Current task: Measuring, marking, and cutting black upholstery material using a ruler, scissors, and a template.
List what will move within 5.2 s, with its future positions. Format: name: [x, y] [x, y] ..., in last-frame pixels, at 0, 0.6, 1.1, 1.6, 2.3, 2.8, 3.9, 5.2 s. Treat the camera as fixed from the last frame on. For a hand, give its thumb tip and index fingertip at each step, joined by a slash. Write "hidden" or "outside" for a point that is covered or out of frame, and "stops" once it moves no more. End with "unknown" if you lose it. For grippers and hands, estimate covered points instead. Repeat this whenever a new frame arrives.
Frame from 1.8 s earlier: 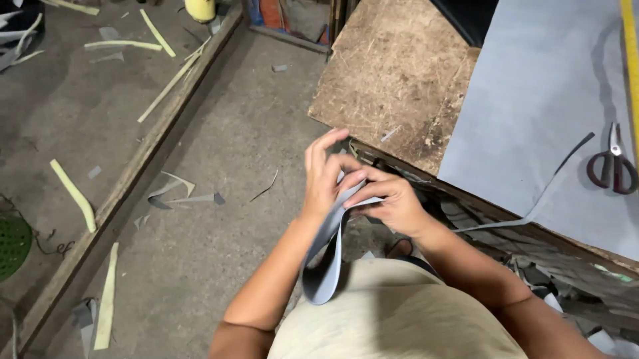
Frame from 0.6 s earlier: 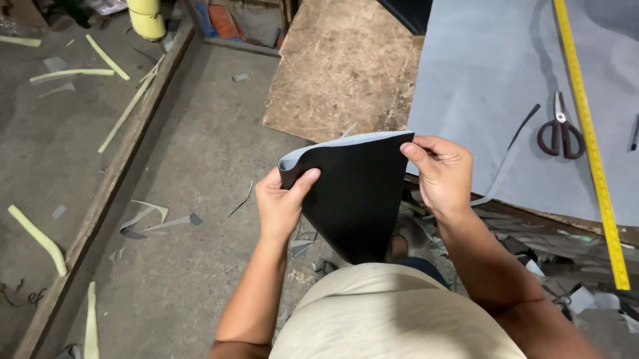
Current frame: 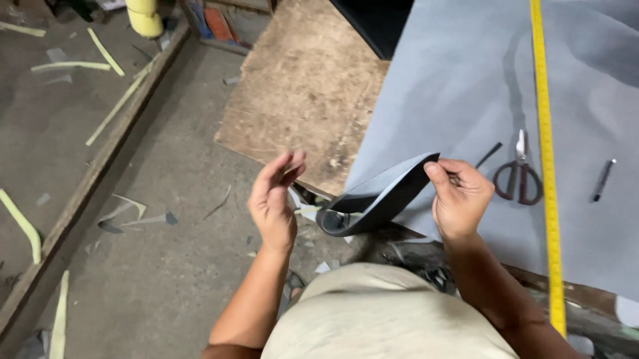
black rectangular upholstery piece: [379, 199] [440, 194] [445, 208] [447, 210] [409, 181] [386, 182] [373, 173] [325, 170]
scissors with maroon handles: [519, 172] [519, 172] [519, 172] [520, 176] [448, 167] [438, 163] [444, 96] [379, 100]
left hand: [277, 188]/[286, 154] [363, 177]/[361, 173] [392, 156]/[390, 158] [439, 154]/[436, 152] [424, 133]/[424, 132] [414, 134]/[414, 131] [283, 223]/[280, 214] [274, 187]/[247, 144]
right hand: [432, 164]/[438, 163] [503, 166]/[509, 168] [506, 246]/[505, 245] [506, 193]/[527, 178] [427, 186]/[444, 152] [430, 177]/[439, 148] [425, 129]/[419, 100] [342, 152]/[345, 117]

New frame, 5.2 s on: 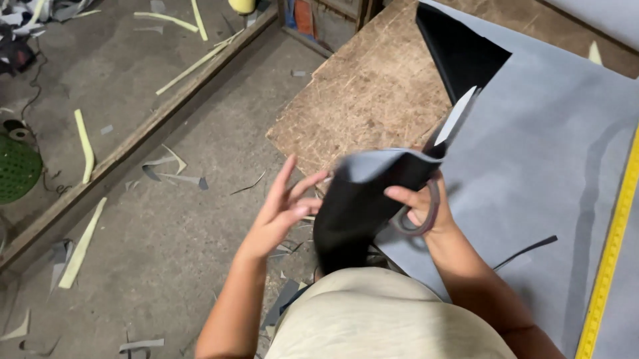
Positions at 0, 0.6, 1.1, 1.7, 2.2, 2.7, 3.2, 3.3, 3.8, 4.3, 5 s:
black rectangular upholstery piece: [359, 204] [352, 194] [346, 193] [334, 207] [350, 205] [347, 153] [403, 84] [449, 114] [467, 181] [445, 176] [527, 142]
scissors with maroon handles: [439, 155] [459, 162] [460, 169] [436, 217] [401, 225] [475, 255] outside outside outside stops
long yellow ruler: [611, 249] [611, 249] [611, 249] [611, 249] [611, 249] [611, 249] [611, 249] [611, 249] [566, 261] [617, 253] [611, 249]
left hand: [303, 210]/[292, 158] [345, 193]/[325, 180] [319, 174]/[307, 163] [309, 151]/[309, 148] [370, 183]/[375, 177] [373, 135]/[373, 137] [458, 97]/[453, 100] [469, 139]/[462, 142] [503, 281]/[508, 259] [490, 289]/[492, 249] [638, 189]/[635, 169]
right hand: [383, 193]/[397, 159] [402, 183]/[438, 153] [407, 183]/[437, 161] [386, 236]/[411, 207] [380, 233]/[405, 211] [472, 261]/[482, 256] outside outside [576, 348]/[589, 350] outside outside

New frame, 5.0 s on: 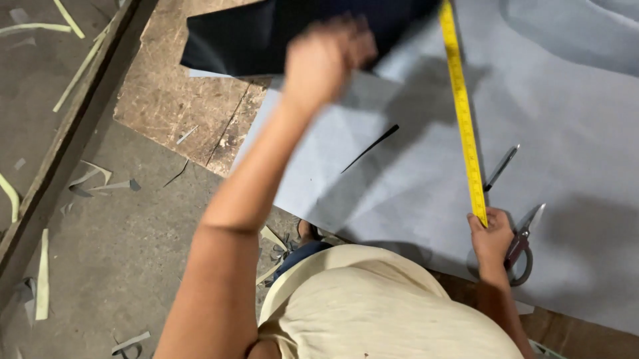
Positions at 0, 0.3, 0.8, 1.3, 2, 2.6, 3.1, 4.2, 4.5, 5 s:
black rectangular upholstery piece: [280, 35] [340, 143] [341, 149] [340, 151] [320, 105] stops
long yellow ruler: [464, 120] [497, 124] [382, 167] [372, 181] [363, 193] [344, 181] [371, 164] [348, 152] [353, 148] [372, 165]
left hand: [368, 48]/[361, 29] [401, 229]/[402, 213] [224, 114]/[218, 102] [245, 27]/[238, 23] [234, 23]/[229, 21] [256, 118]/[253, 101] [290, 89]/[267, 67] [292, 93]/[268, 67] [293, 89]/[268, 64] [291, 93]/[264, 70]
right hand: [472, 215]/[483, 210] [494, 222]/[509, 220] [430, 237]/[436, 225] [423, 223]/[432, 215] [438, 165]/[464, 169] [394, 232]/[405, 224] [390, 201]/[404, 194] [437, 234]/[450, 231] [445, 226]/[455, 221] [451, 237]/[462, 228]

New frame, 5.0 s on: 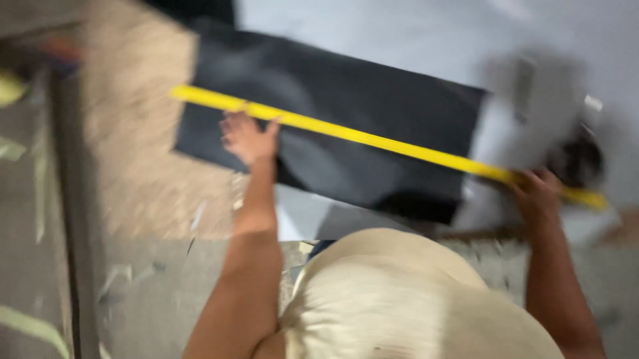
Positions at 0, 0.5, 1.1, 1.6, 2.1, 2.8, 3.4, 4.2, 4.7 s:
long yellow ruler: [389, 146] [422, 157] [376, 142] [370, 144] [301, 120] [268, 120] [276, 120] [403, 133] [618, 9]
black pen: [523, 88] [523, 88] [523, 88] [521, 91] [336, 19] [169, 72] [218, 89] [476, 136] outside
left hand: [278, 119]/[237, 110] [305, 110]/[274, 97] [285, 117]/[253, 107] [277, 120]/[242, 110] [273, 113]/[242, 104] [265, 119]/[250, 105] [272, 119]/[244, 109] [367, 152]/[354, 134] [437, 176]/[425, 157]
right hand: [508, 181]/[514, 167] [533, 209]/[543, 198] [509, 181]/[520, 170] [506, 104]/[522, 101] [344, 32]/[349, 22] [175, 70]/[176, 80] [227, 90]/[228, 98] [461, 152]/[468, 148] [637, 88]/outside

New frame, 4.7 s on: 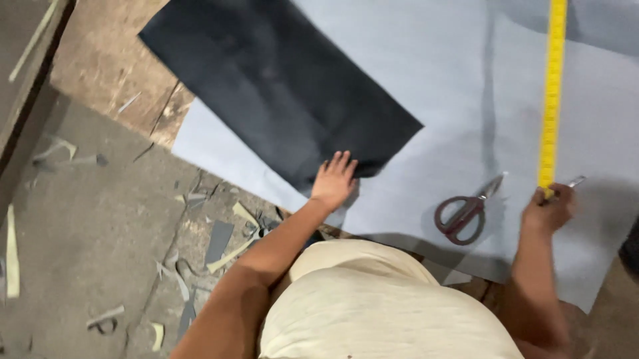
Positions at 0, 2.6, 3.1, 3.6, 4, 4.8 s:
black rectangular upholstery piece: [280, 85] [342, 104] [374, 102] [377, 62] [373, 78] [346, 152]
long yellow ruler: [552, 105] [551, 177] stops
black pen: [564, 189] [518, 150] stops
dark gray trapezoid template: hidden outside outside [593, 103] [285, 88] [285, 88]
left hand: [355, 179]/[354, 158] [337, 222]/[331, 219] [343, 187]/[346, 187] [358, 100]/[373, 87] [327, 182]/[333, 181] [276, 252]/[284, 253]
right hand: [546, 185]/[553, 184] outside unknown

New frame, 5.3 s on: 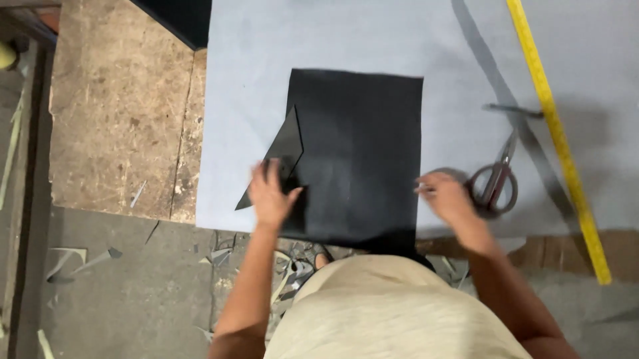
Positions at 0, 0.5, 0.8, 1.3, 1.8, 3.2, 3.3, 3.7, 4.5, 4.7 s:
dark gray trapezoid template: [279, 155] [356, 115] [353, 94] [347, 71] [346, 65] [346, 63] [345, 63] [347, 62] [356, 71] [354, 72]
left hand: [300, 196]/[282, 167] [328, 155]/[344, 126] [320, 114]/[323, 95] [327, 108]/[328, 91] [327, 107]/[327, 88] [328, 105]/[327, 85] [328, 105]/[327, 85] [330, 101]/[328, 87] [336, 82]/[354, 84] [336, 80]/[354, 83]
right hand: [419, 190]/[418, 181] [385, 161]/[388, 137] [375, 132]/[389, 108] [365, 111]/[380, 93] [364, 107]/[379, 89] [364, 106]/[379, 88] [364, 106]/[379, 88] [365, 105]/[380, 87] [479, 112]/[483, 87] [499, 113]/[496, 109]

